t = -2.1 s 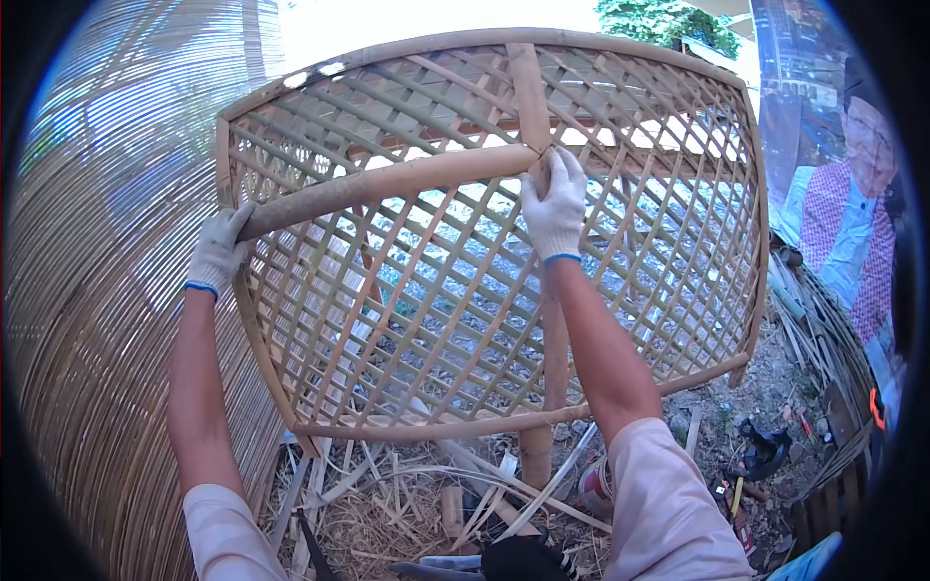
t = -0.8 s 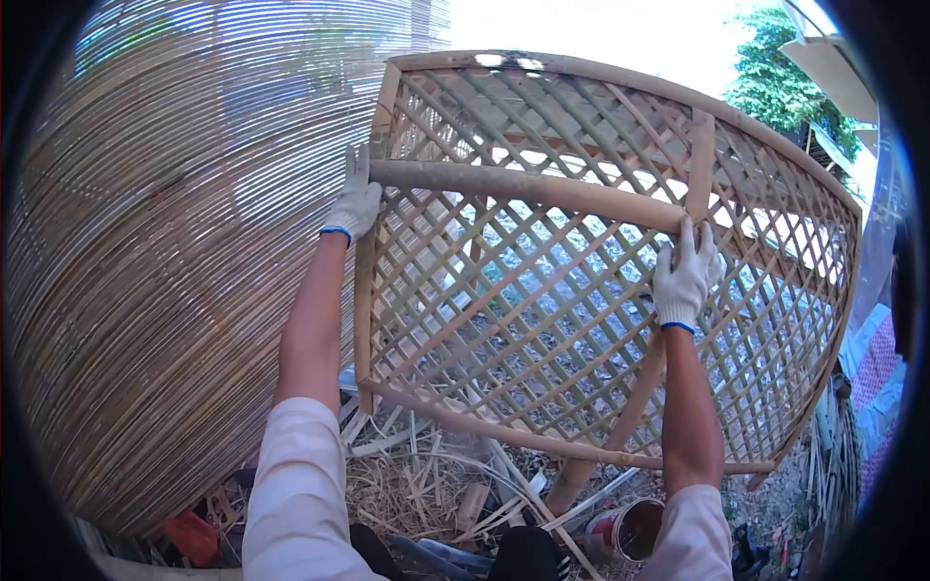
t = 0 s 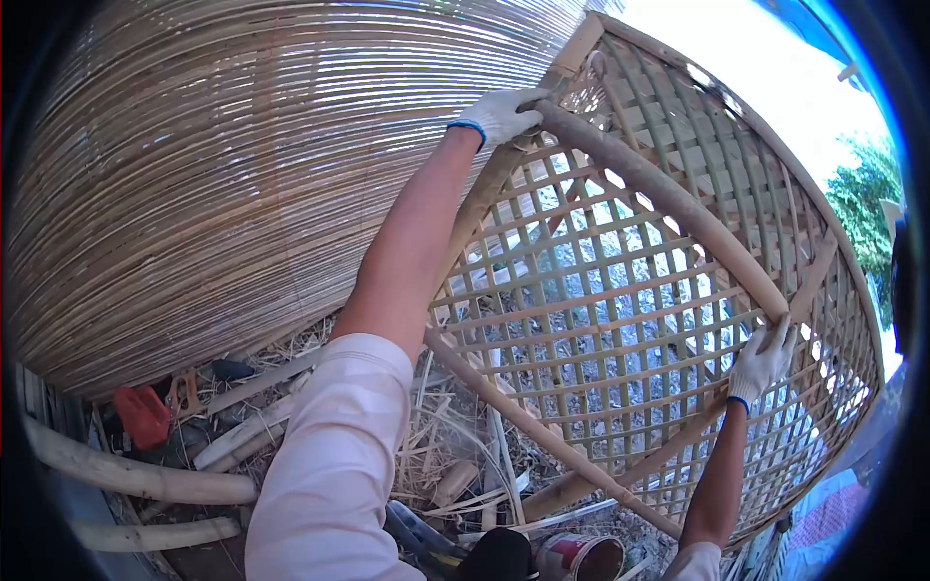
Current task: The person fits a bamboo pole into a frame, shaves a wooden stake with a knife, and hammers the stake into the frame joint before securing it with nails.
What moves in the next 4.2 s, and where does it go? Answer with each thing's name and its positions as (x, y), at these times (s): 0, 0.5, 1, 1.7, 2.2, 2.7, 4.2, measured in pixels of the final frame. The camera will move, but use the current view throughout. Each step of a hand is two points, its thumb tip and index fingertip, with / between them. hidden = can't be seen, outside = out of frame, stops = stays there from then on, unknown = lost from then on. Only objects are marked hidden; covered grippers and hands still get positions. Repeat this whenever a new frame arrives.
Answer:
split bamboo pole with pointed end: (680, 203) (672, 199) (664, 192) (650, 181) (629, 150) (442, 350) outside
left hand: (541, 117)/(545, 92) (536, 117)/(546, 93) (531, 115)/(545, 91) (537, 115)/(544, 94) (467, 79)/(461, 45) (364, 182)/(374, 184) (323, 526)/(316, 525)
right hand: (764, 328)/(789, 313) (767, 328)/(789, 313) (768, 325)/(791, 312) (729, 276)/(755, 240) (740, 271)/(768, 243) (468, 462)/(499, 453) (333, 527)/(331, 516)

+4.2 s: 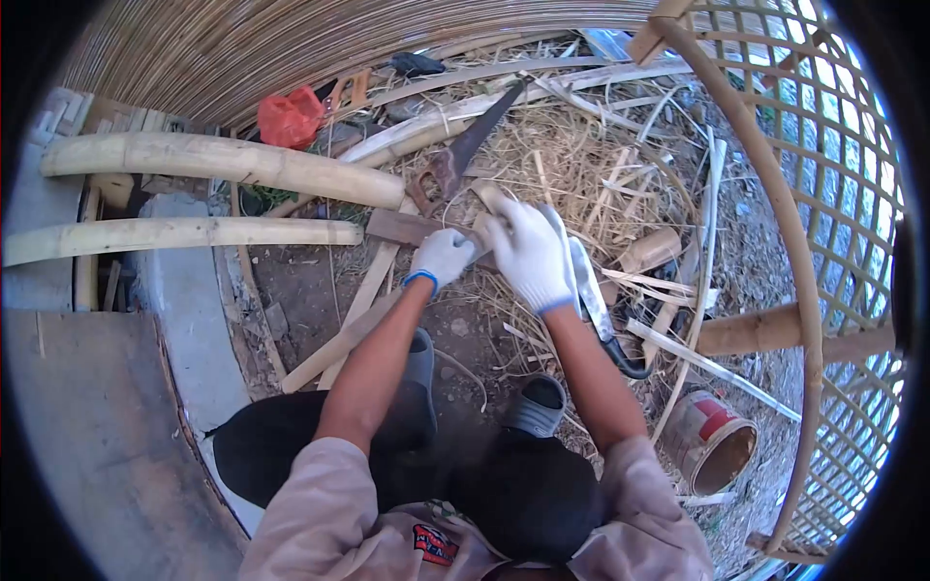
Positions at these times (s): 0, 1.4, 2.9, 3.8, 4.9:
split bamboo pole with pointed end: (389, 308) (394, 313) (404, 294) stops
hand saw with wooden handle: (459, 154) (517, 298) (489, 275) (505, 295) (493, 274)
left hand: (470, 245)/(461, 247) (466, 246)/(437, 245) (464, 249)/(436, 255) stops
right hand: (492, 222)/(497, 205) (535, 332)/(536, 308) (518, 323)/(521, 297) (533, 342)/(535, 319) (521, 317)/(522, 298)

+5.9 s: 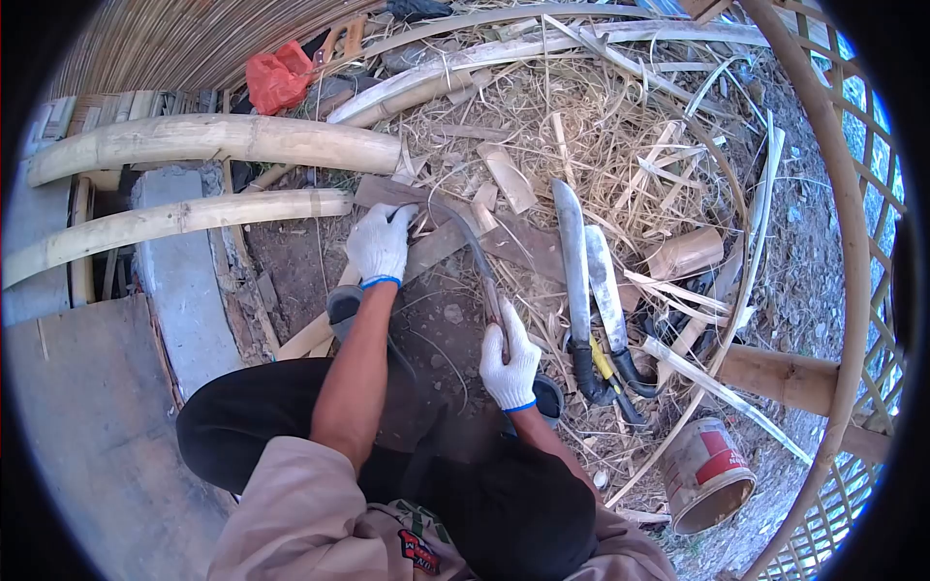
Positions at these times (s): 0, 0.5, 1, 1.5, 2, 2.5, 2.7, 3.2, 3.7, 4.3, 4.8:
split bamboo pole with pointed end: (407, 266) (393, 277) (375, 285) stops
hand saw with wooden handle: (482, 269) (484, 264) (478, 254) (476, 243) (490, 264) (510, 297) (490, 266) (473, 235) (487, 261) (520, 305) (494, 273)
left hand: (411, 205)/(396, 215) (421, 151)/(433, 116) (450, 233)/(428, 221) (459, 228)/(426, 233) stops
right hand: (492, 327)/(506, 295) (497, 336)/(518, 295) (496, 334)/(510, 297) (489, 305)/(501, 271) (505, 321)/(513, 289) (533, 361)/(537, 328) (500, 317)/(511, 284) (490, 296)/(498, 264) (502, 316)/(512, 282) (535, 363)/(540, 330) (509, 328)/(518, 293)

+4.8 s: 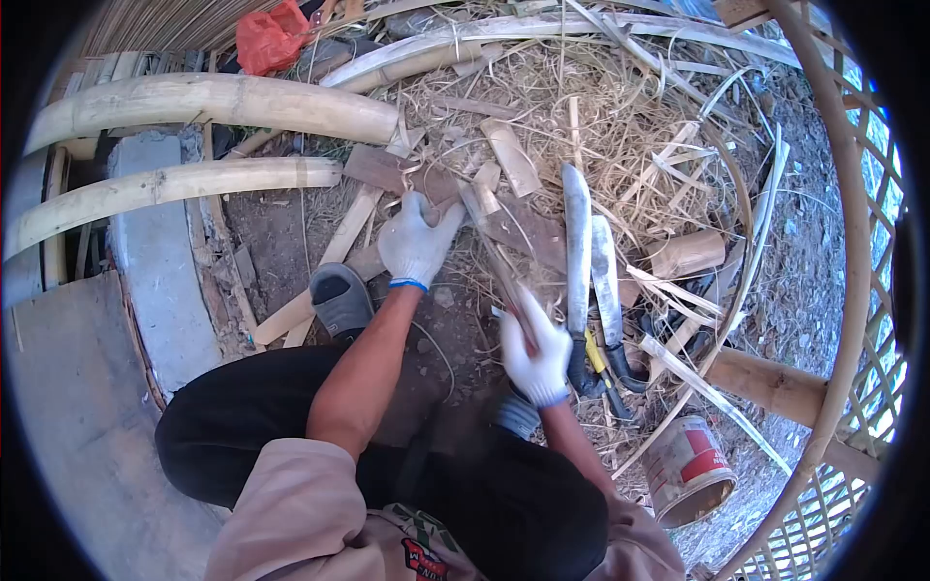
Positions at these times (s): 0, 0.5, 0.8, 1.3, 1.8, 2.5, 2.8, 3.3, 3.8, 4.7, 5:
split bamboo pole with pointed end: (368, 261) (366, 264) (367, 263) (368, 262) (364, 260) (362, 258) (359, 258) (335, 287) (324, 271) (278, 323) (274, 333)
hand saw with wooden handle: (494, 259) (479, 223) (518, 290) (492, 261) (481, 236) (478, 219) (521, 267) (646, 191) (626, 219) stops
machete with black handle: (577, 263) (577, 263) (577, 263) (577, 263) (577, 263) (577, 263) (577, 263) (577, 263) (578, 268) (428, 253) (470, 234)
left hand: (463, 208)/(426, 215) (462, 208)/(425, 214) (458, 209)/(423, 214) (460, 208)/(424, 213) (446, 201)/(415, 209) (447, 195)/(417, 202) (434, 192)/(416, 202) (347, 264)/(338, 210) (311, 292)/(318, 277) (286, 321)/(289, 330) (289, 326)/(292, 338)
right hand: (509, 319)/(522, 283) (489, 270)/(503, 237) (535, 355)/(541, 319) (509, 325)/(523, 288) (497, 297)/(510, 264) (491, 277)/(505, 243) (572, 360)/(577, 327) (626, 294)/(675, 265) (557, 356)/(596, 335) (456, 305)/(477, 306) (482, 290)/(503, 295)

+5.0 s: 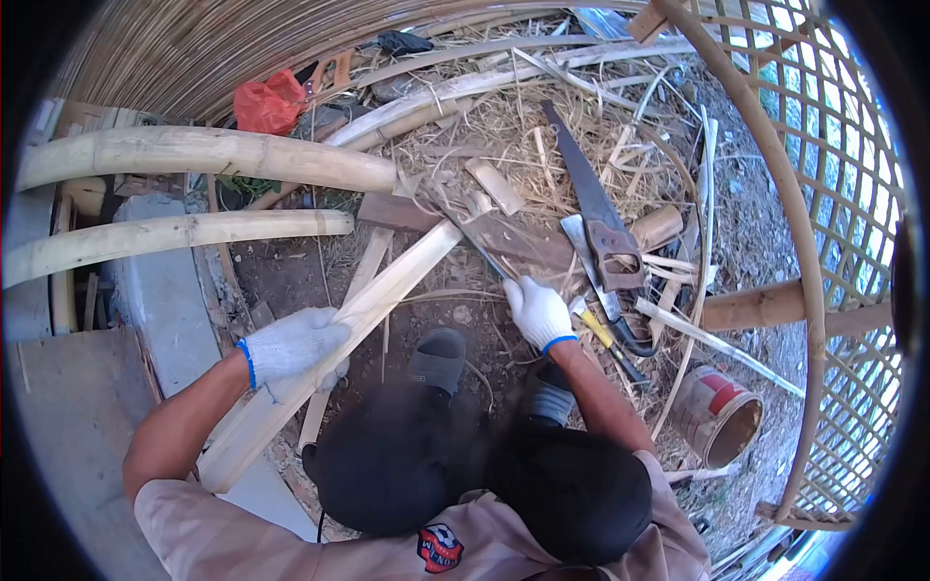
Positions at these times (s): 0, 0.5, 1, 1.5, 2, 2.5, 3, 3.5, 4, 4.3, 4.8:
split bamboo pole with pointed end: (334, 343) (334, 346) (339, 340) (368, 191) (733, 115) hidden hidden hidden hidden hidden hidden
machete with black handle: (480, 248) (490, 270) (484, 248) (511, 161) (607, 144) stops
left hand: (350, 332)/(351, 347) (353, 338)/(355, 349) (348, 338)/(354, 345) (344, 249)/(337, 195) (563, 104)/(606, 21) unknown
right hand: (499, 290)/(515, 294) (504, 291)/(514, 291) (509, 284)/(524, 288) (539, 219)/(558, 193) unknown

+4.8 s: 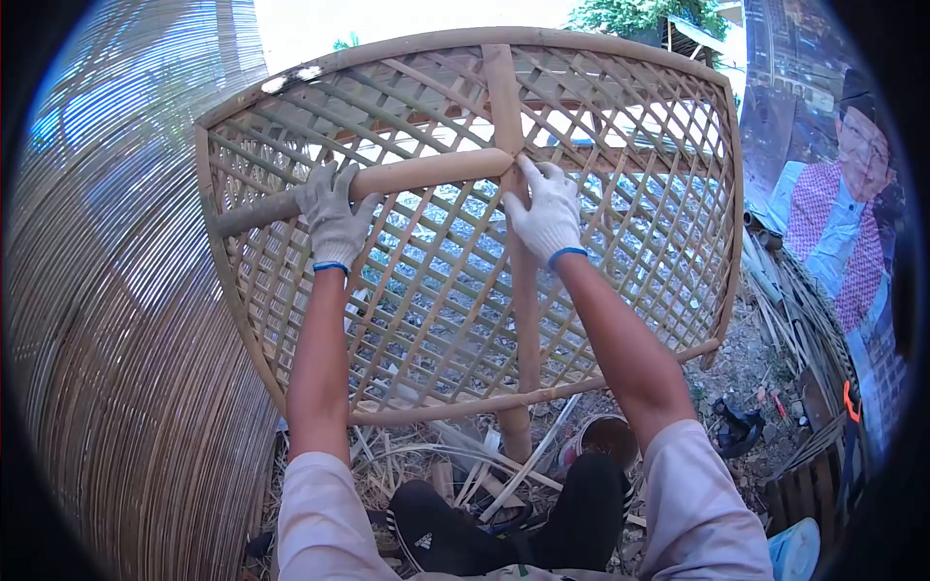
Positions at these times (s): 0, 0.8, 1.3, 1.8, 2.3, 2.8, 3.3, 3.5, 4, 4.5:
split bamboo pole with pointed end: (363, 182) (364, 181) (367, 180) (369, 180) (369, 180) (371, 180) (360, 186) (353, 185) (341, 189) (353, 187)
right hand: (513, 197)/(526, 158) (509, 193)/(528, 158) (519, 176)/(528, 165) (512, 179)/(529, 166) (523, 180)/(528, 165) stops

